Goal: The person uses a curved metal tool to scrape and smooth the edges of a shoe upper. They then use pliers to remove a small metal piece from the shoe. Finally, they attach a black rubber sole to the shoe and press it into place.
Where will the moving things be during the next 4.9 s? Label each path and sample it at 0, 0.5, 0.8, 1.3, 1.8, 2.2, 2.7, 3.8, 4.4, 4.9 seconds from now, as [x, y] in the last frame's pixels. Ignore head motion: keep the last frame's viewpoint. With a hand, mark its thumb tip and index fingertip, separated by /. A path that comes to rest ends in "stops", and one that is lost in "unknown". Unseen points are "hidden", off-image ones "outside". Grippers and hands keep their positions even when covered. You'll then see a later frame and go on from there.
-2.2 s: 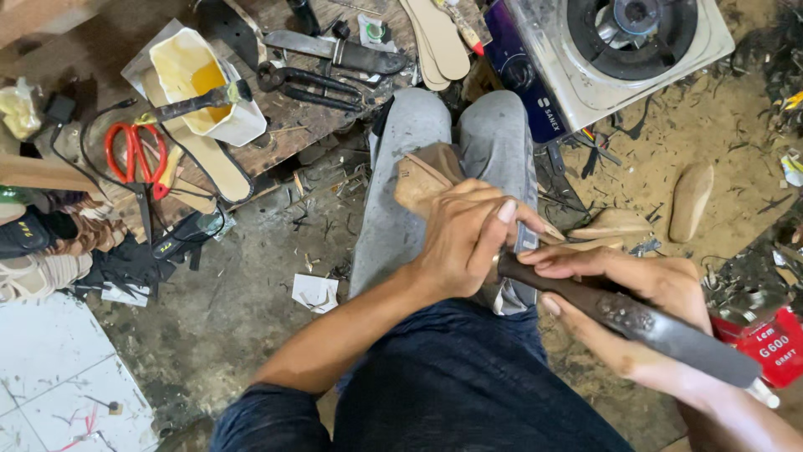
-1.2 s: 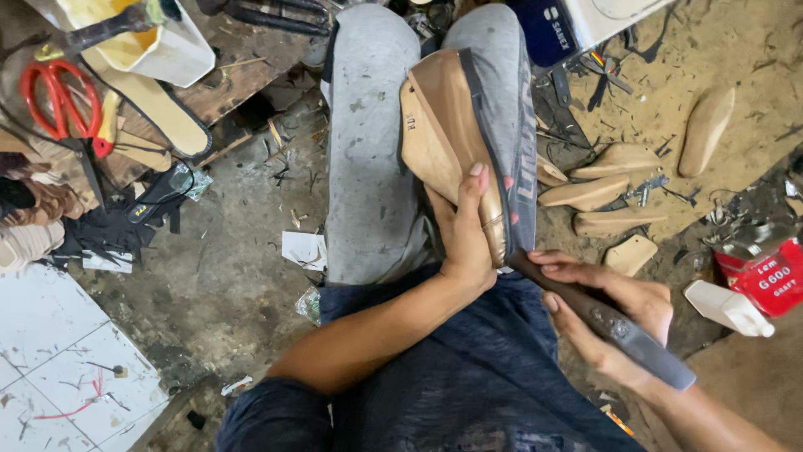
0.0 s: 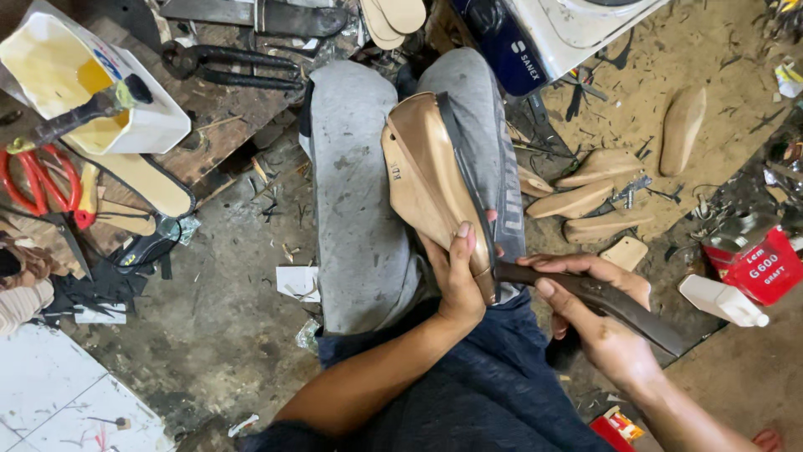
bronze shoe with black sole on a wooden last: [445, 186] [437, 174] [426, 158] [415, 136] [417, 141] [424, 177] [407, 196] [404, 165] [418, 199] [399, 121]
curved metal cobbler's hammer with black handle: [590, 296] [572, 268] [565, 247] [552, 185] [531, 153] [513, 162] [519, 192] [541, 200] [526, 169] [484, 293]
left hand: [463, 225]/[433, 195] [453, 217]/[422, 183] [444, 202]/[415, 169] [437, 175]/[419, 151] [438, 180]/[423, 153] [429, 202]/[410, 167] [403, 137]/[399, 119] [409, 125]/[410, 104] [405, 158]/[403, 130] [375, 148]/[367, 106]
right hand: [547, 281]/[540, 268] [537, 241]/[525, 234] [519, 210]/[513, 205] [490, 133]/[489, 130] [471, 99]/[472, 98] [495, 130]/[478, 125] [493, 169]/[481, 161] [485, 140]/[480, 131] [493, 136]/[483, 127] [503, 273]/[472, 233]

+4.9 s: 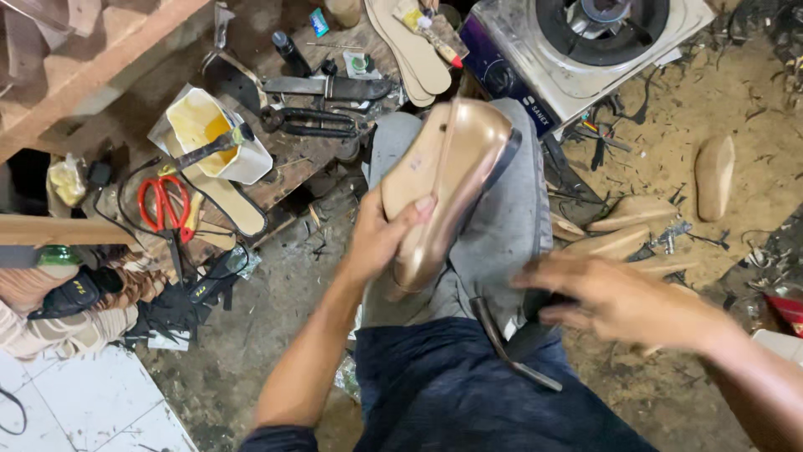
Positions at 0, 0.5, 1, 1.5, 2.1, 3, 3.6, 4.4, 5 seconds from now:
bronze shoe with black sole on a wooden last: [449, 186] [501, 115] [477, 120] [424, 127] outside [470, 114] [443, 241] [440, 241] [440, 232]
curved metal cobbler's hammer with black handle: [514, 349] [514, 349] [514, 349] [514, 349] [485, 296] [494, 313] [570, 298] [549, 238] [546, 241]
left hand: [428, 208]/[422, 175] [506, 90]/[509, 54] [465, 104]/[470, 68] [391, 107]/[437, 103] outside [463, 118]/[464, 100] [441, 241]/[427, 179] [447, 186]/[455, 177] [449, 183]/[456, 177]
right hand: [549, 327]/[516, 285] [591, 40]/[563, 52] [570, 57]/[550, 70] [526, 253]/[517, 241] [485, 286]/[484, 275] [528, 324]/[504, 306] [530, 271]/[553, 261] [533, 199]/[517, 190] [509, 191]/[497, 185]

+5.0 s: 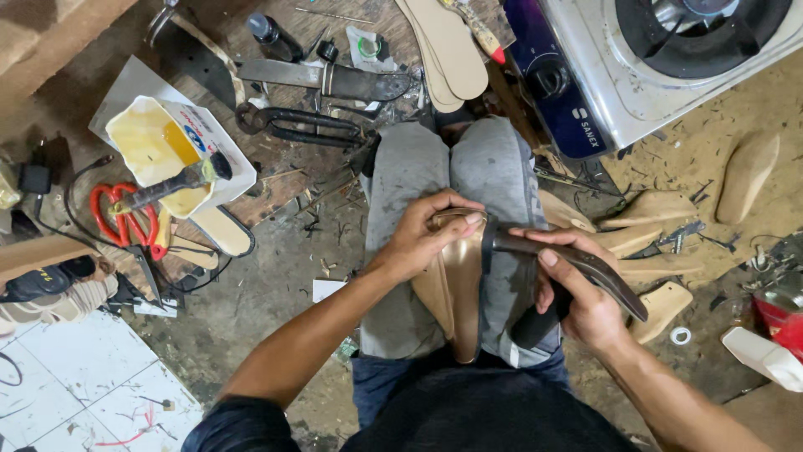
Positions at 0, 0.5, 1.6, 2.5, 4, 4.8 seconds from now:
bronze shoe with black sole on a wooden last: [457, 279] [459, 271] [456, 293] [480, 311] [466, 261] [474, 268]
curved metal cobbler's hammer with black handle: [565, 266] [585, 236] [567, 289] [591, 350] [582, 364] [582, 321]
left hand: [472, 223]/[481, 211] [478, 220]/[483, 210] [448, 230]/[464, 222] [491, 327]/[473, 328] [465, 296]/[462, 275] [477, 307]/[464, 276]
right hand: [546, 255]/[531, 239] [543, 235]/[529, 223] [550, 270]/[529, 249] [581, 349]/[557, 319] [550, 355]/[542, 338] [549, 316]/[540, 302]

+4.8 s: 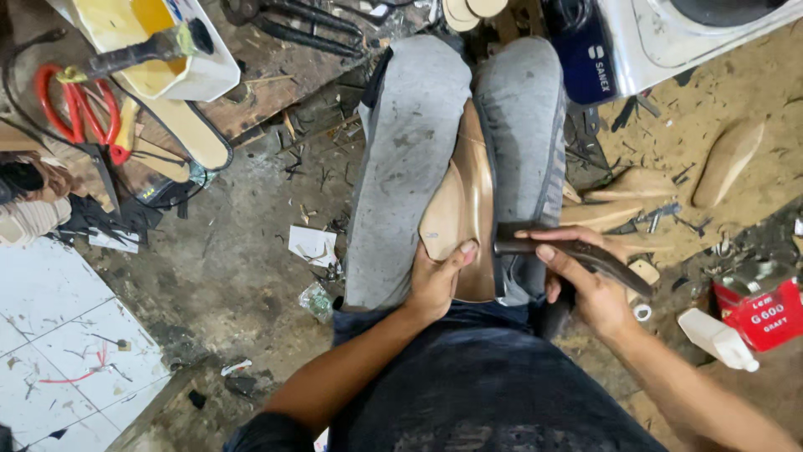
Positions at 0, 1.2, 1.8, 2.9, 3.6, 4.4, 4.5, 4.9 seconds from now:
bronze shoe with black sole on a wooden last: [467, 207] [474, 222] [462, 213] [500, 89] [503, 93] [493, 89] stops
curved metal cobbler's hammer with black handle: [575, 257] [594, 186] [585, 183] [621, 224] [610, 213] [592, 137] [629, 185] [621, 240]
left hand: [466, 246]/[456, 216] [476, 259]/[468, 239] [467, 247]/[459, 219] [408, 36]/[412, 51] [409, 46]/[413, 56] [403, 38]/[408, 52] [401, 39]/[406, 52] [396, 38]/[402, 49]
right hand: [543, 250]/[535, 238] [542, 183]/[543, 167] [534, 181]/[540, 167] [562, 236]/[570, 182] [541, 191]/[547, 179] [548, 175]/[551, 178] [579, 200]/[574, 190] [568, 224]/[561, 217]

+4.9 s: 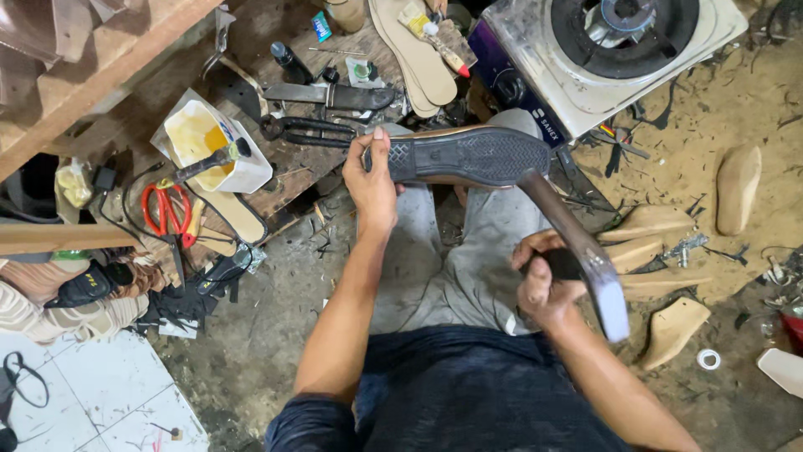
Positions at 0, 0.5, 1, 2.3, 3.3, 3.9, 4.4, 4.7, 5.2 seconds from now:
curved metal cobbler's hammer with black handle: [577, 251] [613, 202] [588, 197] [452, 183] [427, 190] [534, 222] [693, 276] [692, 223] [595, 211]
left hand: [377, 132]/[385, 140] [375, 132]/[383, 139] [371, 131]/[380, 141] [379, 131]/[399, 134] [430, 182]/[392, 131] [431, 180]/[392, 130] [422, 184]/[384, 135] [422, 187]/[388, 136] [410, 181]/[381, 131]
right hand: [528, 244]/[526, 242] [576, 222]/[570, 223] [589, 229]/[579, 230] [454, 209]/[463, 203] [449, 217]/[451, 204] [490, 233]/[491, 211] [590, 250]/[607, 230] [616, 227]/[617, 227] [570, 239]/[570, 247]

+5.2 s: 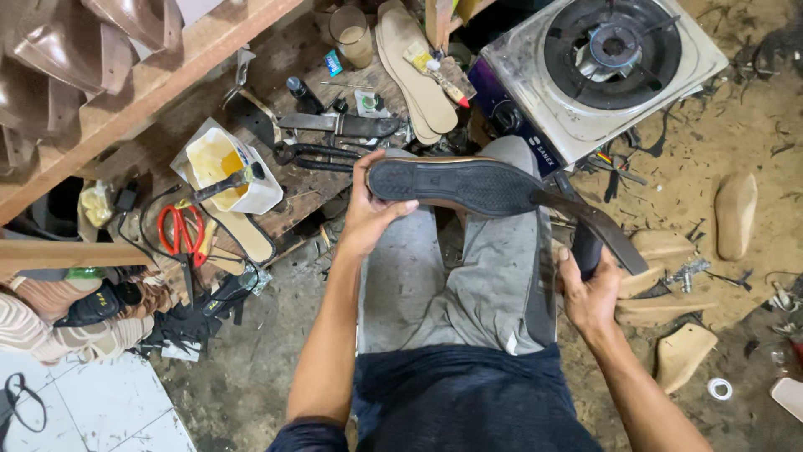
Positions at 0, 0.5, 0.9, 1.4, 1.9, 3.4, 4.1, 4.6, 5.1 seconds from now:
bronze shoe with black sole on a wooden last: [457, 186] [445, 203] [435, 210] [418, 221] [464, 223] [437, 263] outside hidden hidden
curved metal cobbler's hammer with black handle: [590, 232] [519, 373] [519, 373] [519, 373] [519, 373] [519, 373] [519, 373] hidden hidden
left hand: [413, 203]/[385, 157] [351, 179]/[385, 162] [347, 193]/[391, 167] [430, 261]/[388, 186] [460, 277]/[439, 203] [356, 186]/[385, 168] [462, 287]/[473, 265] unknown
right hand: [568, 261]/[569, 268] [557, 288]/[570, 277] [480, 253]/[497, 202] [444, 303]/[461, 195] [472, 249]/[507, 187] [470, 333]/[488, 269] outside unknown

